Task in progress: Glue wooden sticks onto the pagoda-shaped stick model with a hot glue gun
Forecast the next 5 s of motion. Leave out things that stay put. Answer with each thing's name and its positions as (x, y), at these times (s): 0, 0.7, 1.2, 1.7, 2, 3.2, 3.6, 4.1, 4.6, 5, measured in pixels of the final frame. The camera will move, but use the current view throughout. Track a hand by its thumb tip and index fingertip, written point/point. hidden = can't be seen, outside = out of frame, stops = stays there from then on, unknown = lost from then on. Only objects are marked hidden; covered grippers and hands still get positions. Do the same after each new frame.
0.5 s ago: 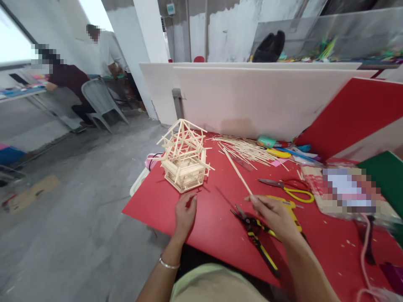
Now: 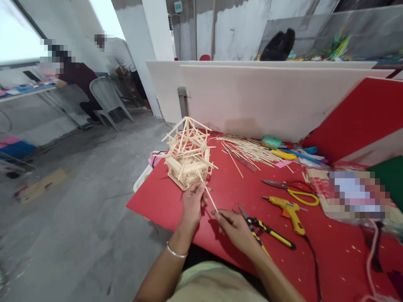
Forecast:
thin wooden stick: (208, 193) (206, 186) (207, 186) (209, 185) (211, 183) (215, 182) (214, 182) (214, 184) (212, 184) (216, 185)
left hand: (204, 184)/(207, 184) (204, 178)/(204, 181) (206, 176)/(206, 178) (208, 175)/(207, 175) (210, 174)/(209, 173) (212, 172)/(213, 174) (211, 173)/(211, 175) (211, 173)/(210, 175) (207, 178)/(205, 177) (212, 178)/(208, 174)
right hand: (216, 214)/(215, 226) (213, 209)/(213, 219) (214, 208)/(213, 216) (215, 207)/(212, 211) (219, 205)/(214, 207) (227, 201)/(222, 199) (225, 202)/(220, 201) (225, 203)/(219, 203) (224, 204)/(218, 204) (228, 204)/(222, 204)

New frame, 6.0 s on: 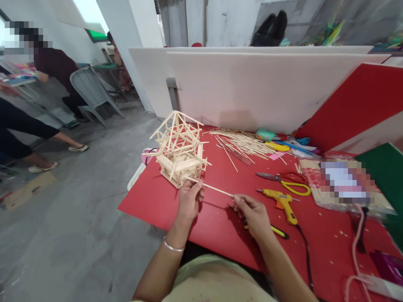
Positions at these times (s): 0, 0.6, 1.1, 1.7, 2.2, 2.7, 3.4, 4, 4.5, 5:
thin wooden stick: (211, 187) (224, 186) (219, 187) (195, 182) (191, 188) (194, 188) (194, 188) (195, 192) (197, 187) (215, 198)
yellow and black snips: (272, 229) (272, 229) (272, 229) (253, 225) (220, 208) (219, 208) (231, 209) (225, 206) (225, 206) (224, 202)
left hand: (202, 182)/(201, 184) (220, 197)/(219, 198) (219, 195)/(218, 196) (198, 181)/(197, 179) (194, 178)/(195, 177) (194, 174)/(196, 174) (196, 178)/(197, 176) (196, 180)/(197, 179) (200, 182)/(198, 180) (216, 202)/(220, 199)
right hand: (235, 197)/(233, 200) (247, 193)/(243, 188) (278, 215)/(277, 209) (259, 239)/(255, 216) (237, 226)/(222, 214) (224, 224)/(219, 213) (227, 220)/(224, 211) (227, 213)/(231, 198) (226, 215)/(230, 199) (227, 210)/(223, 206)

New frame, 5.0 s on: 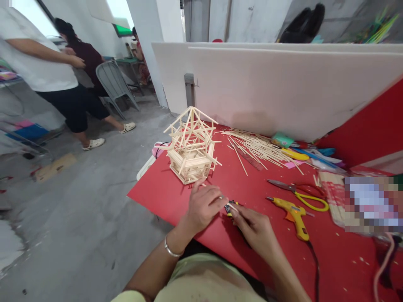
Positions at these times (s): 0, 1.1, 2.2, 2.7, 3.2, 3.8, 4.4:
thin wooden stick: (222, 199) (203, 179) stops
left hand: (222, 203)/(228, 201) (204, 172)/(205, 173) (204, 173)/(202, 168) stops
right hand: (234, 213)/(229, 208) (209, 200)/(207, 212) (208, 203)/(205, 212) (208, 203)/(205, 212) (208, 204)/(204, 210) (208, 204)/(205, 211) (209, 204)/(203, 207)

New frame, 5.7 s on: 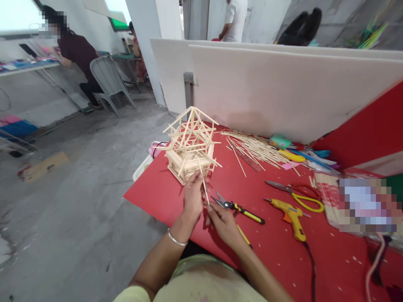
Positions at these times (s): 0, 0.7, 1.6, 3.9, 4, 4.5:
thin wooden stick: (203, 183) (203, 183) (220, 187) (217, 189) stops
left hand: (205, 174)/(204, 172) (205, 174)/(205, 172) (216, 193)/(220, 190) (207, 194)/(209, 194) stops
right hand: (208, 207)/(203, 212) (208, 207)/(202, 208) (236, 217)/(248, 209) (223, 214)/(220, 218) (222, 215)/(218, 219) (216, 217)/(210, 211)

